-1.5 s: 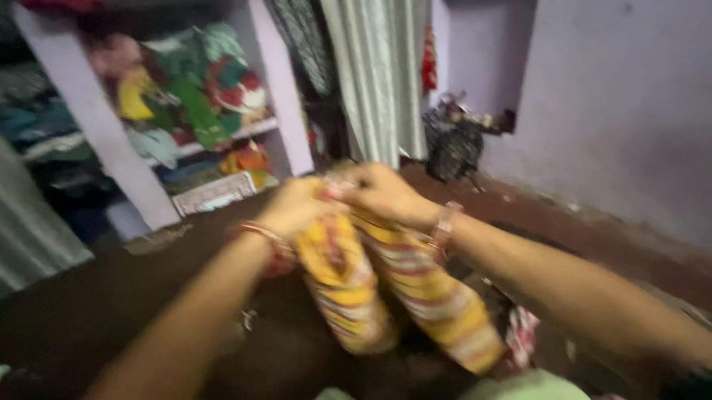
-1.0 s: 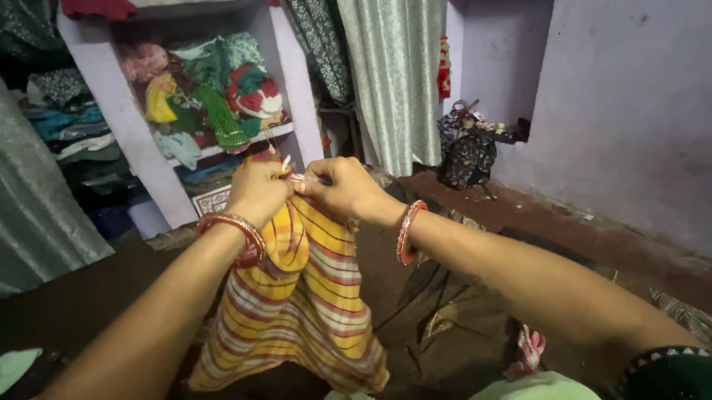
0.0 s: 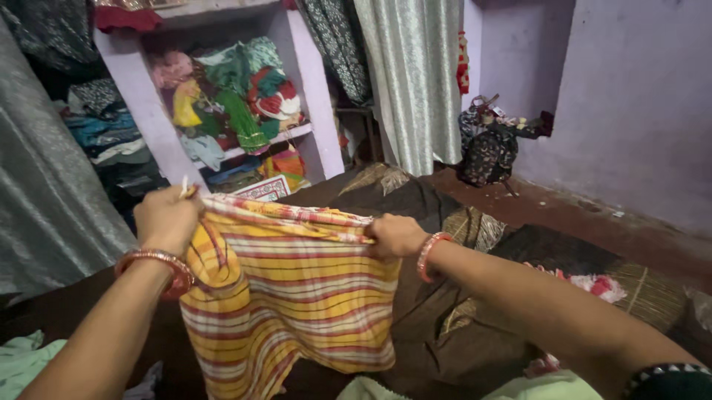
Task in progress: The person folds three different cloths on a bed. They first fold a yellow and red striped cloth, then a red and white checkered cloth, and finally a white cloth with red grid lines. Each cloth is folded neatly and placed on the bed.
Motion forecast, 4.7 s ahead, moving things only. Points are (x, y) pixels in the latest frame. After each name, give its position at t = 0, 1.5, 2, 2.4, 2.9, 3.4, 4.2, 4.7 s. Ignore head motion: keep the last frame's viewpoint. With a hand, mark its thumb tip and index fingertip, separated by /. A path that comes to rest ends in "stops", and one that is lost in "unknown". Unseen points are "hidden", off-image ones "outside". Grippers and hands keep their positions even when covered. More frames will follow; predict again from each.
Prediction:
yellow and red striped cloth: (289, 283) (283, 309) (294, 308) (295, 301) (299, 285) (268, 290) (268, 296) (257, 296)
left hand: (197, 202)/(196, 193) (233, 176)/(229, 180) (248, 175)/(241, 175) (218, 158)/(232, 160) (253, 212)/(270, 212) (213, 197)/(224, 189) (215, 190)/(230, 183) (166, 208)/(171, 201)
right hand: (365, 255)/(372, 243) (238, 221)/(236, 223) (250, 221)/(246, 220) (237, 209)/(232, 224) (264, 211)/(265, 214) (285, 253)/(285, 222) (260, 282)/(260, 274) (311, 303)/(301, 276)

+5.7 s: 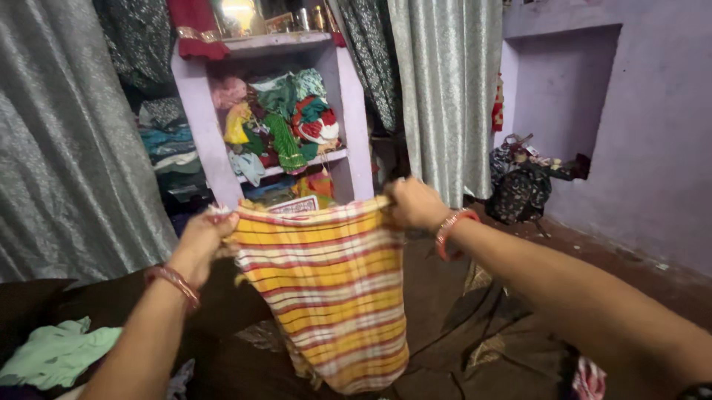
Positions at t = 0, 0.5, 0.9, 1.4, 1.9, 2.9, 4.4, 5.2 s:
yellow and red striped cloth: (332, 289) (333, 287) (337, 305) (333, 292) (338, 279) (369, 331) (360, 335) (368, 338)
left hand: (233, 216)/(241, 216) (247, 229)/(253, 224) (250, 240)/(256, 236) (225, 220)/(232, 214) (255, 181)/(262, 182) (328, 397)/(329, 395) (326, 355)/(299, 355) (373, 328)/(353, 309)
right hand: (392, 206)/(389, 193) (398, 209)/(390, 208) (404, 226)/(392, 214) (410, 212)/(412, 204) (388, 178)/(384, 178) (451, 382)/(442, 380) (383, 358)/(386, 334) (373, 328)/(377, 296)

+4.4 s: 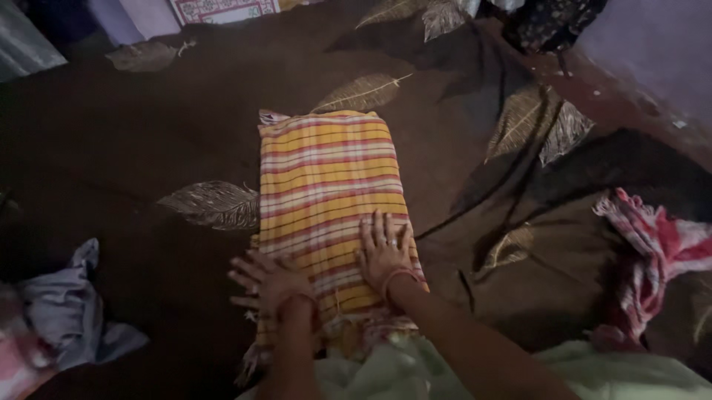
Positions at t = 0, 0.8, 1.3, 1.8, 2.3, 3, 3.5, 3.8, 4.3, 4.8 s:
yellow and red striped cloth: (332, 222) (341, 223) (334, 223) (336, 214) (338, 229) (339, 231) (339, 239) (339, 242) (337, 232) (339, 235)
left hand: (283, 250)/(245, 247) (350, 213)/(321, 184) (354, 256)/(325, 220) (368, 294)/(336, 255) (377, 294)/(370, 285) (397, 301)/(381, 299) (268, 336)/(267, 331) (251, 314)/(248, 309) (273, 294)/(269, 293) (275, 298)/(263, 296)
right hand: (361, 250)/(365, 220) (348, 212)/(356, 168) (353, 241)/(357, 207) (368, 294)/(366, 257) (400, 315)/(389, 286) (418, 285)/(415, 274) (429, 284)/(429, 278) (443, 271)/(448, 267) (412, 272)/(415, 270) (412, 286)/(420, 275)

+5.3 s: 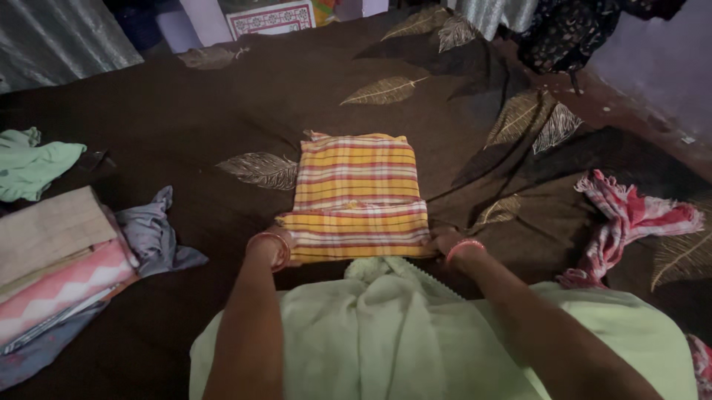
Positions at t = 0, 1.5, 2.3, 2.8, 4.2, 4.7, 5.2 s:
yellow and red striped cloth: (356, 198) (360, 195) (359, 193) (371, 222) (365, 225) (369, 226) (370, 219)
left hand: (300, 240)/(296, 241) (376, 247)/(374, 220) (344, 246)/(332, 222) (328, 235)/(320, 220) (350, 212)/(356, 206) (327, 208)/(321, 209) (351, 212)/(356, 200)
right hand: (422, 241)/(421, 241) (383, 237)/(383, 212) (425, 247)/(403, 225) (460, 236)/(450, 224) (388, 224)/(377, 209) (422, 210)/(428, 195) (414, 223)/(409, 203)

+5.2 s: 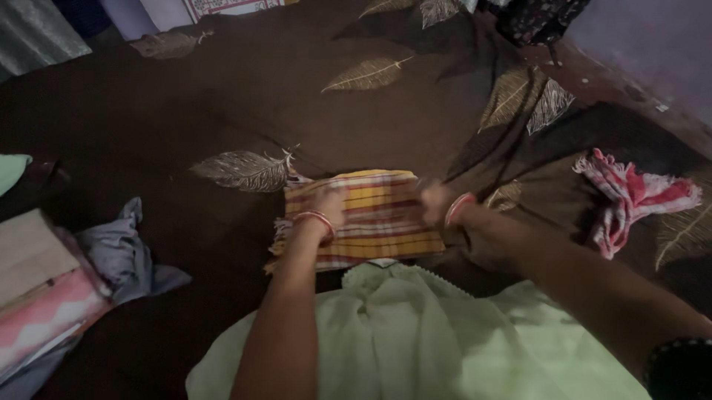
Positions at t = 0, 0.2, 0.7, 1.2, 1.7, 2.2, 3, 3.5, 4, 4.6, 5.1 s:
yellow and red striped cloth: (362, 219) (357, 215) (362, 224) (365, 231) (383, 243) (365, 229) (355, 220) (357, 219) (344, 209) (20, 241) outside
left hand: (341, 214)/(345, 200) (345, 247)/(357, 224) (306, 224)/(301, 208) (327, 240)/(321, 232) (320, 214)/(305, 206) (298, 213)/(288, 217) (382, 224)/(380, 197) (359, 246)/(349, 199) (327, 216)/(327, 191) (84, 210)/(57, 182) outside
right hand: (409, 221)/(401, 198) (415, 272)/(385, 225) (417, 221)/(423, 199) (418, 249)/(401, 221) (446, 192)/(439, 180) (423, 202)/(427, 200) (384, 237)/(379, 208) (410, 202)/(431, 183) (392, 148)/(403, 146) (220, 156)/(222, 159) (143, 195)/(160, 194)

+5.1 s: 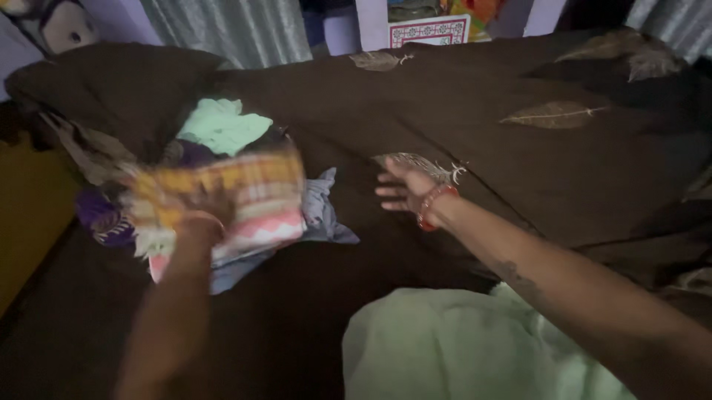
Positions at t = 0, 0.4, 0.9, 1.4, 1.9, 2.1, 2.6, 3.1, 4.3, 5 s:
yellow and red striped cloth: (217, 191) (218, 183) (226, 190) (451, 186) stops
red and white checkered cloth: outside outside outside outside outside outside outside (681, 254) (630, 244) (654, 256)
left hand: (224, 208)/(229, 176) (235, 206)/(236, 173) (300, 191)/(304, 174) (480, 208)/(500, 188) (624, 239)/(656, 222) (641, 251)/(672, 234) (637, 256)/(657, 239) (612, 197)/(607, 196) (527, 147)/(518, 118) (563, 158)/(559, 127)
right hand: (388, 159)/(386, 163) (386, 172)/(381, 175) (412, 167)/(408, 163) (514, 165)/(504, 158) (666, 243)/(681, 252) outside outside (648, 152)/(626, 140) (708, 180)/(649, 195) outside/(653, 207)

